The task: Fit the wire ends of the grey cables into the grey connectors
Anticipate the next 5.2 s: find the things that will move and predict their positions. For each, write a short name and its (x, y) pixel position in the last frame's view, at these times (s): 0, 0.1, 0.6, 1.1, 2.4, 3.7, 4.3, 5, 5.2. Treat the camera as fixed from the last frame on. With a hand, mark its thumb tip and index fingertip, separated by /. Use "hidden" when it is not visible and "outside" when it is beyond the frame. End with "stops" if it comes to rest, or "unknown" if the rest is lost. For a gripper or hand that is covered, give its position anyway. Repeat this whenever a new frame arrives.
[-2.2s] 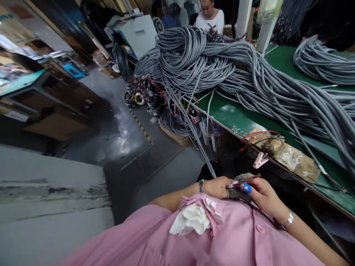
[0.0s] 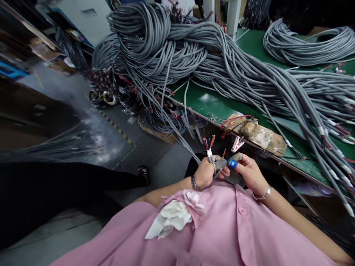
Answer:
left hand: (227, 160)/(225, 165) (227, 161)/(225, 166) (231, 170)/(228, 175) (228, 162)/(226, 169) (225, 161)/(224, 167) (222, 159)/(221, 165) (227, 164)/(223, 168) (232, 163)/(229, 165) (232, 163)/(228, 165)
right hand: (231, 163)/(234, 165) (231, 162)/(232, 162) (229, 165)/(229, 166) (228, 160)/(230, 162) (228, 160)/(230, 161) (228, 159)/(229, 161) (246, 144)/(233, 151) (245, 140)/(235, 144) (247, 139)/(234, 144)

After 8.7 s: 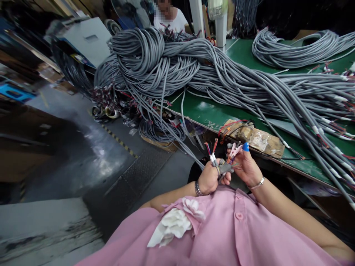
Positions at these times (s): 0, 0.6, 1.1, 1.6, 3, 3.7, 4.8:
left hand: (230, 164)/(229, 171) (228, 166)/(225, 172) (228, 164)/(225, 169) (229, 163)/(226, 170) (227, 165)/(224, 170) (229, 165)/(226, 170) (228, 170)/(226, 178)
right hand: (246, 144)/(234, 149) (242, 147)/(234, 149) (240, 146)/(233, 149) (242, 146)/(234, 148) (247, 144)/(235, 149) (242, 144)/(233, 147) (235, 163)/(233, 168)

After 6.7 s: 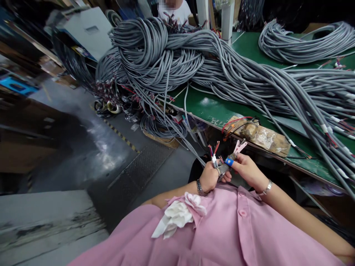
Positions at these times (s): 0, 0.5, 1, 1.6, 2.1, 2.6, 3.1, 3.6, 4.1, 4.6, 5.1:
right hand: (226, 161)/(229, 164) (229, 159)/(231, 163) (227, 160)/(229, 164) (249, 150)/(238, 156) (246, 142)/(236, 146) (250, 142)/(238, 148) (248, 144)/(238, 149) (247, 141)/(238, 145) (246, 144)/(240, 147) (247, 141)/(237, 145) (252, 141)/(238, 146)

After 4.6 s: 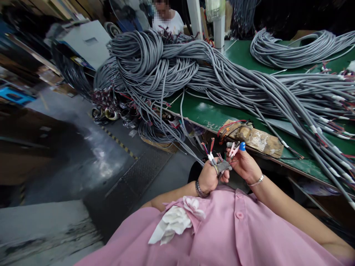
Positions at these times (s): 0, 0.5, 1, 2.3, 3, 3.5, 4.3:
left hand: (229, 163)/(227, 168) (226, 166)/(225, 171) (226, 162)/(225, 168) (230, 172)/(227, 178) (225, 167)/(225, 175) (218, 164)/(220, 170) (223, 167)/(223, 174)
right hand: (241, 143)/(231, 148) (245, 144)/(232, 149) (241, 146)/(233, 152) (229, 167)/(229, 168) (226, 167)/(227, 169) (221, 163)/(223, 166) (223, 163)/(224, 164)

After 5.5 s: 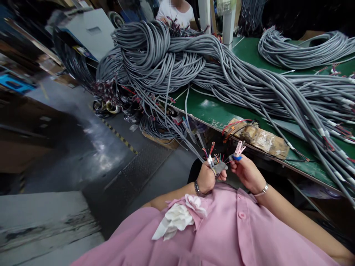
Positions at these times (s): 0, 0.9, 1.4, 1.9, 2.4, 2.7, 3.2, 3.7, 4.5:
left hand: (224, 163)/(224, 168) (235, 162)/(233, 169) (231, 166)/(230, 171) (232, 160)/(232, 170) (233, 163)/(232, 171) (230, 164)/(230, 172) (231, 166)/(231, 171) (229, 172)/(232, 169) (234, 168)/(236, 163)

